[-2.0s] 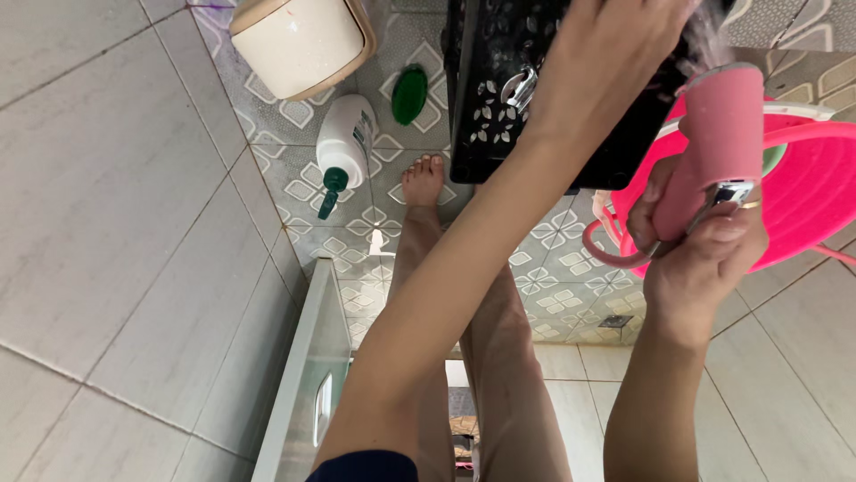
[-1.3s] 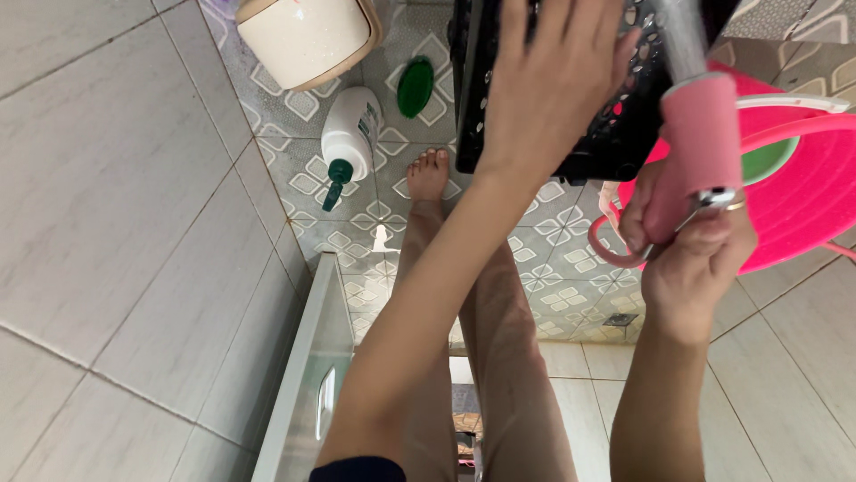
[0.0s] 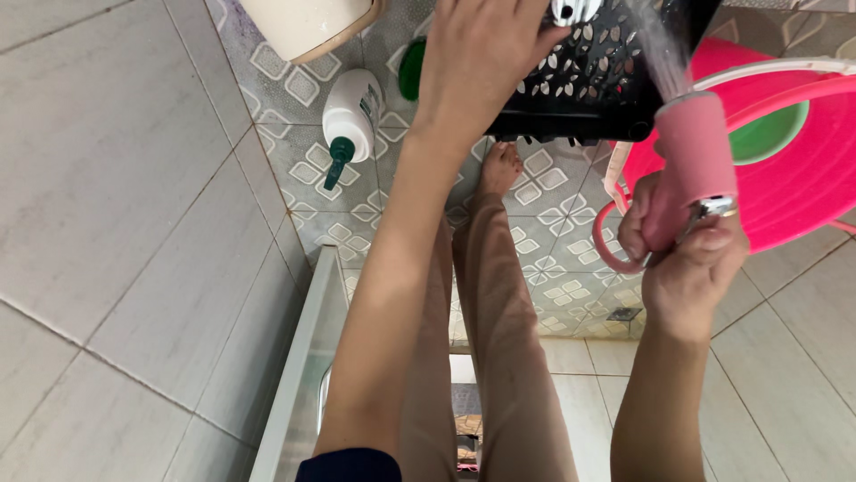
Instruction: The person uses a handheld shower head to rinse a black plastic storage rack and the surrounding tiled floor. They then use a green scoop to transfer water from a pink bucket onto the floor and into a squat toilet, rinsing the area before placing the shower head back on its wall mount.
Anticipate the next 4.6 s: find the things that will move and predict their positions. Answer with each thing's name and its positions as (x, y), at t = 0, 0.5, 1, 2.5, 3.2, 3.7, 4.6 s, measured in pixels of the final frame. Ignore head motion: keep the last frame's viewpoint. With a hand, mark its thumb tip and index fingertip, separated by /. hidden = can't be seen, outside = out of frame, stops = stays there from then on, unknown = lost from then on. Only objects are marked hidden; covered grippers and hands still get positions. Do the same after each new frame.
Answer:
pink handheld shower head: (691, 163) (683, 163) (644, 173) (590, 216) (598, 205) (633, 186) (599, 149)
black plastic storage rack: hidden hidden hidden (507, 28) outside outside outside
right hand: (730, 241)/(658, 181) (717, 240)/(654, 169) (687, 245)/(626, 170) (626, 274)/(605, 198) (620, 256)/(608, 193) (656, 236)/(637, 174) (634, 207)/(602, 141)

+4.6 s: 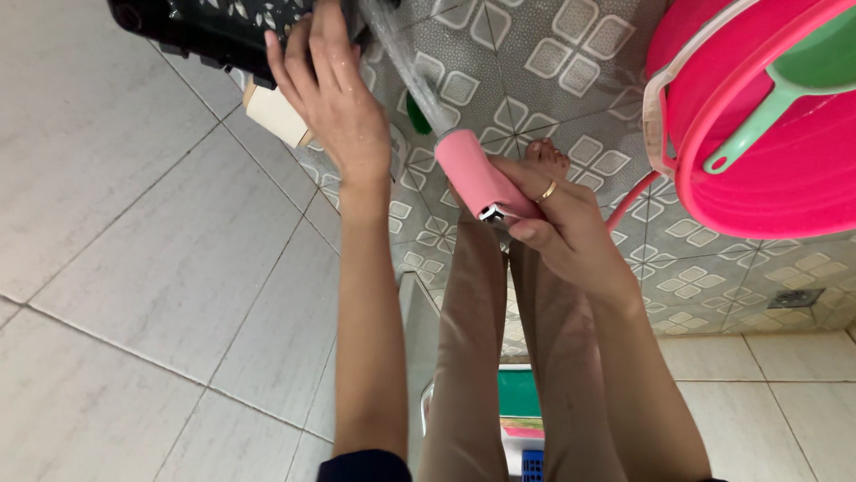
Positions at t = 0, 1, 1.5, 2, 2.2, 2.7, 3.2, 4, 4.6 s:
pink handheld shower head: (475, 179) (449, 97) (481, 61) (495, 24) (475, 41) (471, 57) (477, 59) (478, 46) (486, 54)
left hand: (352, 46)/outside outside (397, 21)/outside (416, 16)/outside (426, 16)/outside (420, 11)/outside (414, 14)/outside (412, 5)/outside (414, 4)/outside
right hand: (513, 235)/(495, 164) (472, 130)/(459, 92) (517, 89)/(485, 65) (535, 49)/(501, 36) (515, 61)/(482, 47) (511, 79)/(479, 60) (507, 80)/(483, 60) (504, 70)/(486, 43) (526, 79)/(495, 54)

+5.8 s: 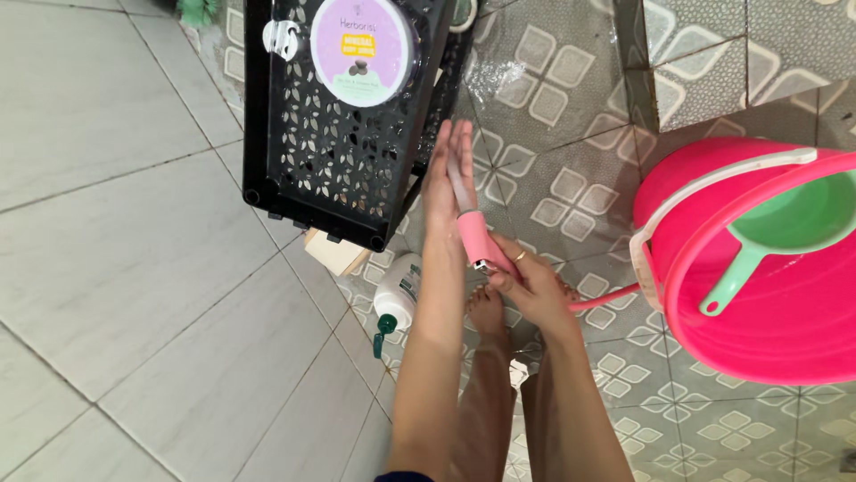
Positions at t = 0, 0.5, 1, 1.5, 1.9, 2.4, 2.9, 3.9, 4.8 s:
pink handheld shower head: (477, 241) (486, 208) (487, 193) (491, 191) (489, 186) (493, 170) (485, 187) (481, 174) (477, 164)
left hand: (442, 146)/(449, 122) (451, 116)/(452, 90) (454, 97)/(454, 70) (451, 84)/(446, 57) (451, 92)/(442, 66) (432, 113)/(422, 86) (424, 119)/(421, 96) (414, 110)/(410, 82) (419, 107)/(418, 78)
right hand: (491, 276)/(495, 234) (493, 245)/(502, 201) (500, 235)/(504, 190) (502, 232)/(506, 188) (502, 227)/(503, 184) (524, 206)/(492, 176) (513, 218)/(491, 188) (507, 206)/(484, 174) (505, 202)/(484, 164)

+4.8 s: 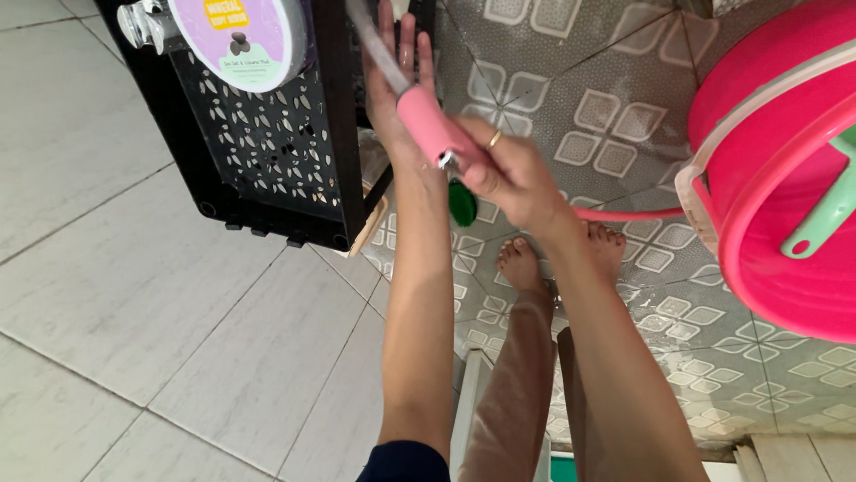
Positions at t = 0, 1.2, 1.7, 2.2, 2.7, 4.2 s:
pink handheld shower head: (431, 129) (477, 156) (464, 153) (451, 134) (452, 165) (453, 244)
left hand: (368, 59)/(364, 19) (395, 61)/(380, 27) (391, 67)/(382, 27) (381, 68)/(365, 34) (391, 70)/(385, 26) (413, 77)/(411, 45)
right hand: (467, 176)/(448, 122) (516, 201)/(480, 158) (504, 195)/(471, 154) (490, 184)/(464, 127) (488, 216)/(472, 160) (483, 295)/(466, 234)

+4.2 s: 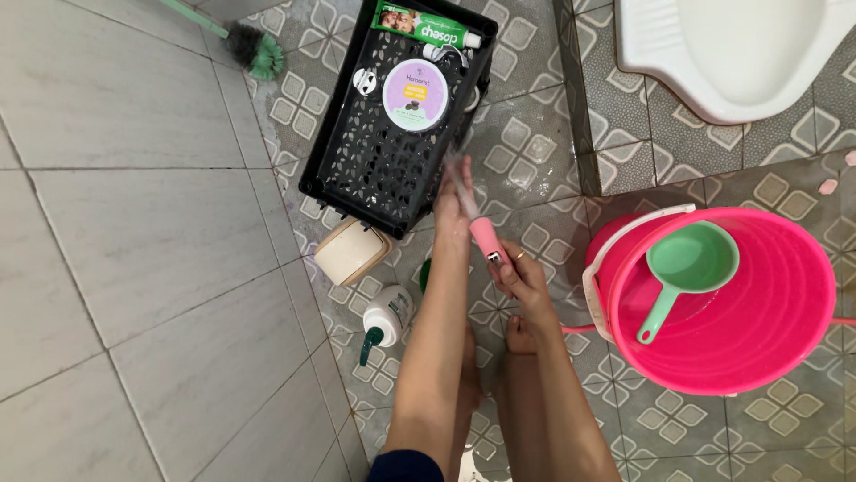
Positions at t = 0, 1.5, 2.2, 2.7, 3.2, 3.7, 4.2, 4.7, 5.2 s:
pink handheld shower head: (487, 241) (472, 219) (462, 228) (394, 257) (367, 269) (408, 290) (418, 296) (424, 297) (423, 302)
black plastic storage rack: (397, 112) (420, 118) (402, 118) (399, 113) (400, 112) (398, 116) (404, 116) stops
left hand: (450, 173)/(452, 159) (459, 182)/(463, 170) (442, 200)/(454, 190) (376, 210)/(337, 212) (382, 206)/(348, 209) (383, 207)/(349, 210) (353, 195)/(365, 202) (358, 193)/(360, 199) (399, 209)/(402, 211)
right hand: (504, 266)/(489, 244) (485, 241)/(474, 233) (474, 255)/(468, 233) (404, 283)/(405, 258) (380, 297)/(383, 264) (416, 313)/(420, 285) (427, 323)/(431, 291) (435, 325)/(436, 291) (431, 332)/(433, 299)

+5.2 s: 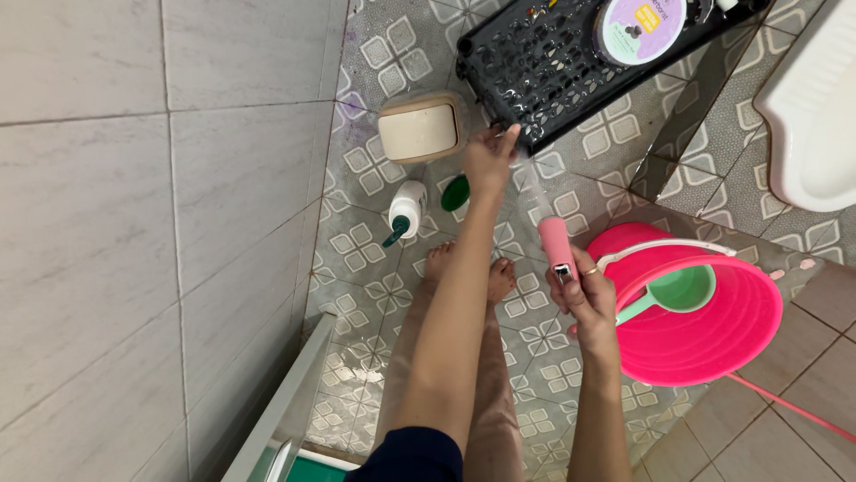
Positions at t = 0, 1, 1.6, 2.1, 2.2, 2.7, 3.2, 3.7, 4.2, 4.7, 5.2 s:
pink handheld shower head: (556, 248) (613, 243) (591, 244) (591, 232) (580, 233) (597, 218) (555, 210) (542, 190) (539, 160) (532, 140) (532, 143)
black plastic storage rack: (599, 47) (613, 66) (629, 69) (634, 74) (626, 73) (646, 72) (654, 85) stops
left hand: (516, 129)/(505, 129) (578, 159)/(562, 155) (548, 68)/(519, 46) (536, 79)/(529, 82) (538, 86)/(527, 86) (592, 117)/(586, 117) (541, 110)/(541, 94) (530, 101)/(525, 80) (520, 106)/(521, 84) (511, 93)/(516, 78) (502, 90)/(508, 74)
right hand: (570, 282)/(554, 246) (626, 277)/(607, 250) (607, 287)/(583, 240) (605, 277)/(582, 230) (595, 273)/(575, 230) (604, 259)/(591, 226) (558, 240)/(561, 210) (543, 214)/(547, 192) (537, 182)/(544, 165) (533, 159)/(536, 143) (528, 162)/(538, 144)

